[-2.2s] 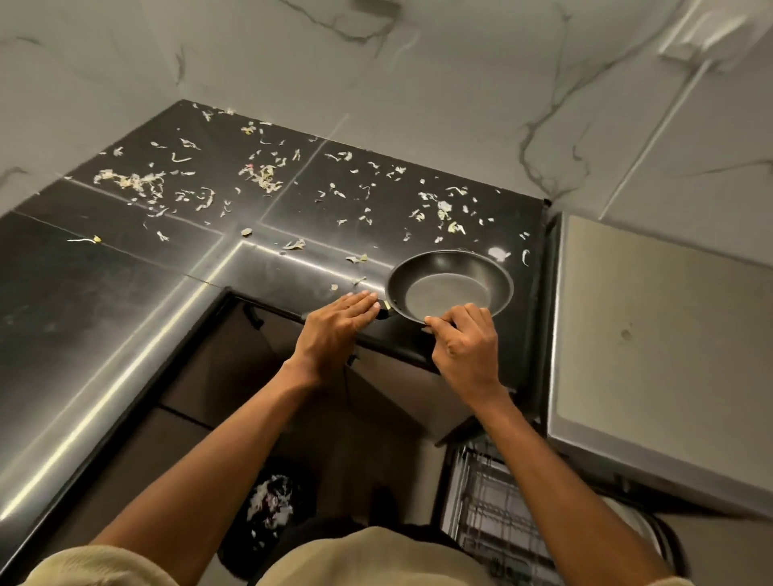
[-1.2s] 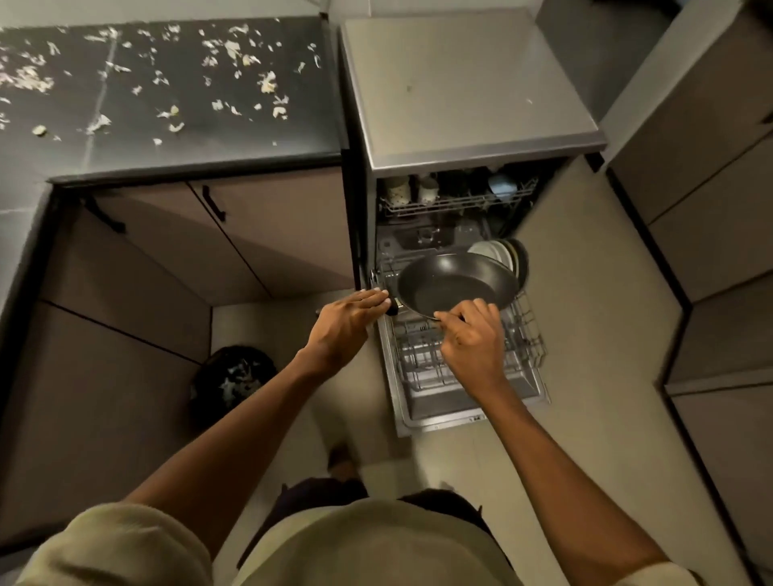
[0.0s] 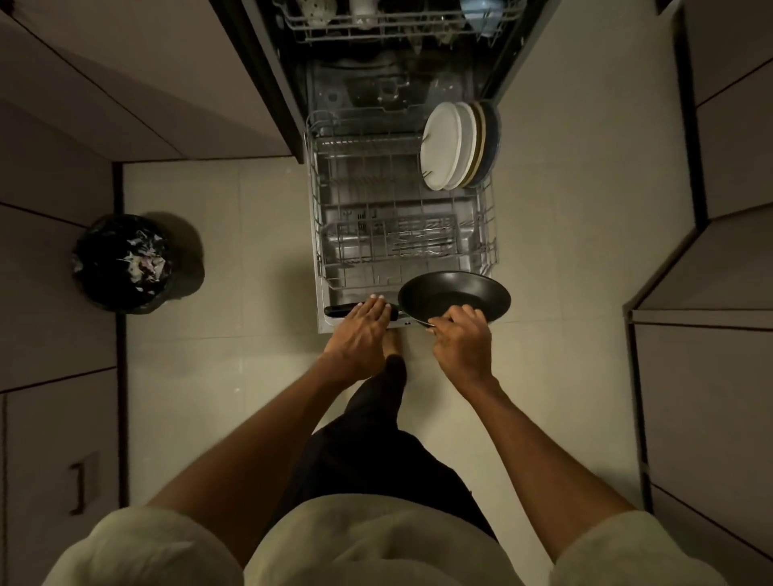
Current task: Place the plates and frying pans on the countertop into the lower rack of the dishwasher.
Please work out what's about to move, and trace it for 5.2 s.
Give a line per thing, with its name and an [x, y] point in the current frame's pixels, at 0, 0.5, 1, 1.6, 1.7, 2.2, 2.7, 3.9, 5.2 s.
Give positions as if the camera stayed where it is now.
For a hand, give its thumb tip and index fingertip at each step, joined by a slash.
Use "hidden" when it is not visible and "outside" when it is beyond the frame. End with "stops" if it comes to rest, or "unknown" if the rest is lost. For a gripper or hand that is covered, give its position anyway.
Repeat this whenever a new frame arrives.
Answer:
teal frying pan with black handle: [452, 296] [454, 267] [457, 255] [449, 250] [446, 246] [443, 243] [437, 251] [427, 257] [428, 248]
left hand: [383, 344]/[391, 296] [396, 310]/[396, 270] [406, 300]/[402, 266] [399, 296]/[393, 262] [398, 294]/[392, 262] [392, 296]/[387, 264] [390, 296]/[383, 266] [390, 293]/[384, 263] [394, 286]/[388, 256]
right hand: [444, 331]/[438, 321] [444, 297]/[440, 288] [447, 279]/[444, 271] [432, 269]/[428, 263] [429, 263]/[423, 260] [410, 254]/[411, 249] [407, 261]/[408, 258] [422, 251]/[429, 253] [423, 253]/[422, 221]

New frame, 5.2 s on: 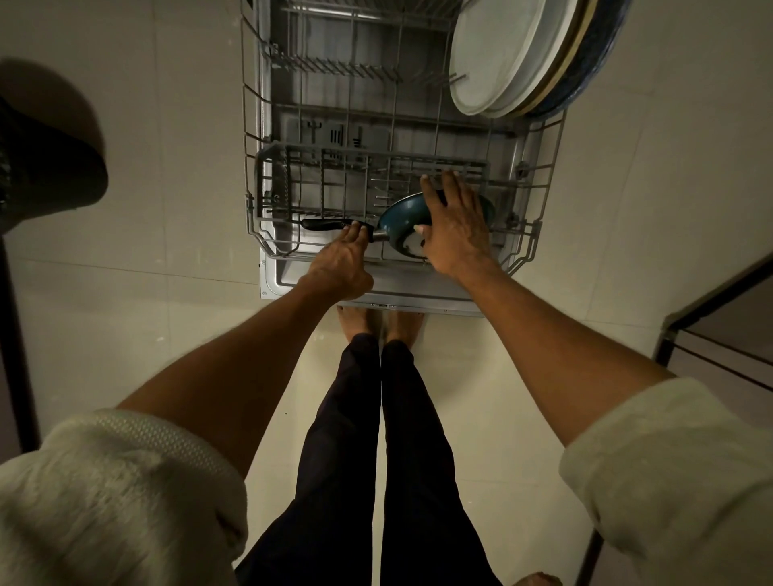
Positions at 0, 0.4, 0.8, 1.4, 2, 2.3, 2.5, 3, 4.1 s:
teal frying pan with black handle: [429, 222] [428, 223] [432, 224] [432, 224] [441, 168] [449, 117] [454, 87] [464, 19] outside
grey wire lower dishwasher rack: [396, 123] [396, 123] [396, 123] [399, 131] [404, 76] [408, 31] outside outside outside
left hand: [362, 275]/[363, 221] [362, 275]/[364, 222] [361, 286]/[364, 232] [367, 265]/[375, 257] [364, 205]/[379, 196] [362, 203]/[383, 147] [367, 197]/[386, 123] [387, 134]/[395, 47] outside
right hand: [420, 231]/[429, 173] [419, 234]/[430, 172] [427, 254]/[440, 201] [419, 271]/[412, 261] [431, 213]/[423, 210] [432, 163]/[427, 153] [437, 134]/[430, 125] [428, 114]/[430, 45] outside

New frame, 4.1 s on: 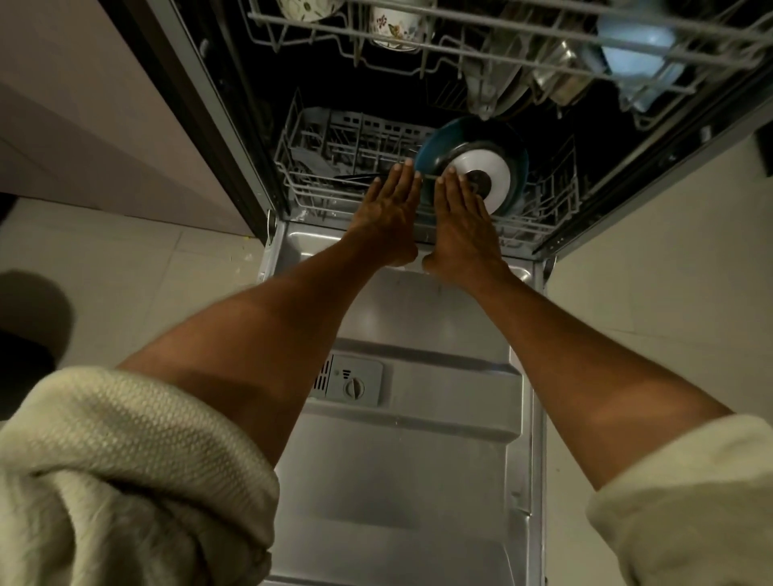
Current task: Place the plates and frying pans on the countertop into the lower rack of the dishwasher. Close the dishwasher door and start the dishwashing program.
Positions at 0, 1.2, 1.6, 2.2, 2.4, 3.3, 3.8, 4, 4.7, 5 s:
silver dishwasher door: [399, 411] [399, 411] [399, 411] [399, 411] [399, 411] [386, 425] [388, 452] [395, 474] [470, 326] [513, 171]
left hand: [407, 240]/[415, 166] [359, 486]/[367, 404] outside/[329, 562] outside outside outside outside outside unknown
right hand: [426, 260]/[446, 177] [415, 478]/[424, 398] outside/[398, 562] outside outside outside outside outside outside unknown

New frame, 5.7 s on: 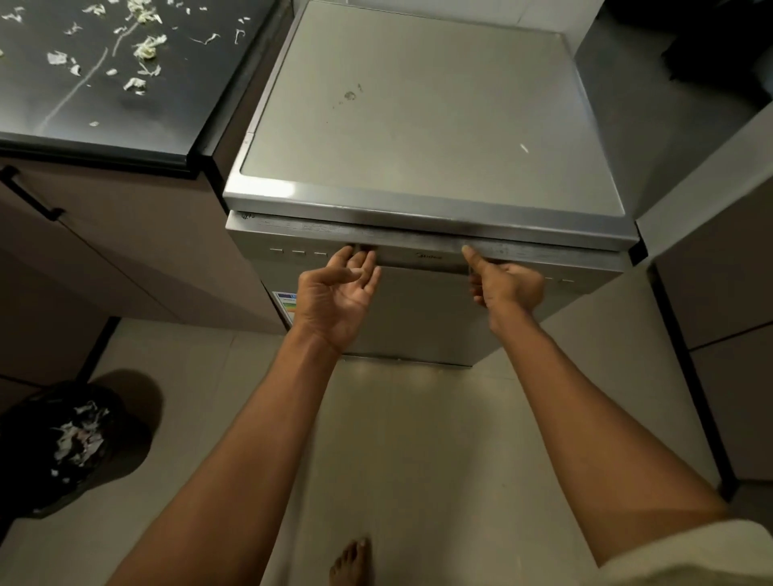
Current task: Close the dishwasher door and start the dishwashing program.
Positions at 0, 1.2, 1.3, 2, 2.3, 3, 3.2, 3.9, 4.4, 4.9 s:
left hand: [360, 282]/[357, 250] [345, 230]/[346, 181] [342, 229]/[345, 181] [346, 223]/[346, 183] [337, 232]/[349, 180] [265, 64]/outside outside outside outside outside
right hand: [464, 246]/[477, 275] [467, 255]/[482, 202] [469, 255]/[482, 203] [466, 248]/[479, 205] [458, 256]/[476, 212] [325, 63]/[346, 30] outside outside outside outside

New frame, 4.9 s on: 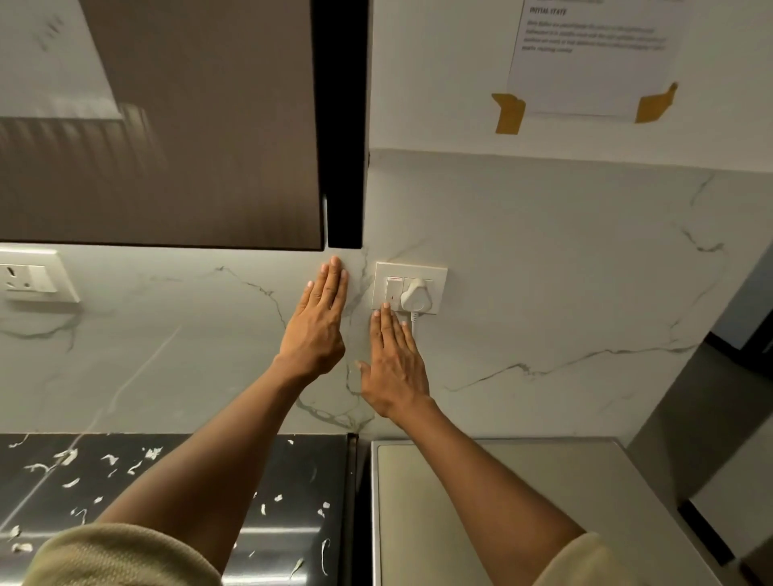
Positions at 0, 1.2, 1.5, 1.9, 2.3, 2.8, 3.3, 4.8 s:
left hand: [328, 325]/[337, 270] outside outside outside outside outside outside outside
right hand: [357, 358]/[380, 310] outside outside outside outside outside outside outside

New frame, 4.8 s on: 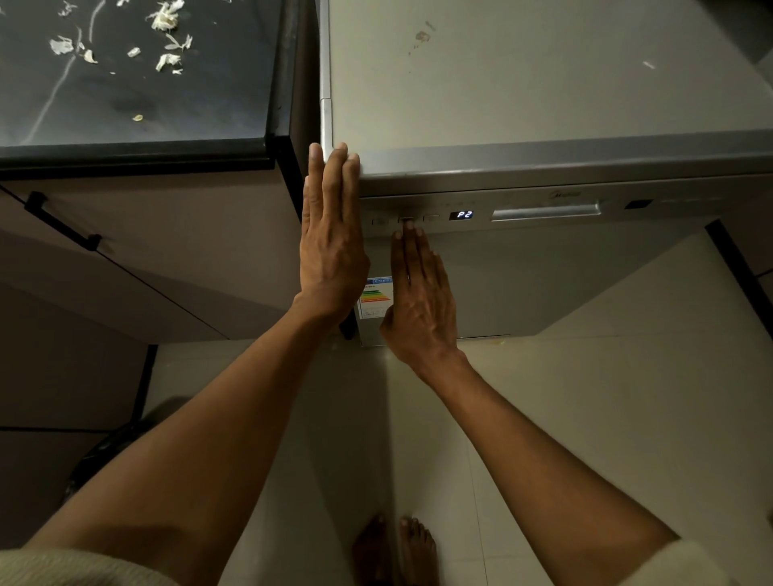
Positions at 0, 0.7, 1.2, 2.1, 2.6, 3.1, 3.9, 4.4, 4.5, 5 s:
left hand: [330, 236]/[344, 158] [334, 232]/[344, 156] [331, 237]/[343, 160] [340, 244]/[345, 156] [416, 235]/[431, 142] [602, 218]/[643, 129] [625, 226]/[654, 139] [621, 223]/[653, 140] [621, 224]/[653, 139] [623, 232]/[645, 148]
right hand: [385, 306]/[406, 235] [383, 306]/[407, 234] [390, 308]/[405, 235] [398, 323]/[414, 248] [497, 311]/[506, 240] [627, 305]/[647, 234] [670, 289]/[706, 216] [657, 289]/[707, 217] [656, 289]/[705, 218] [637, 276]/[667, 203]

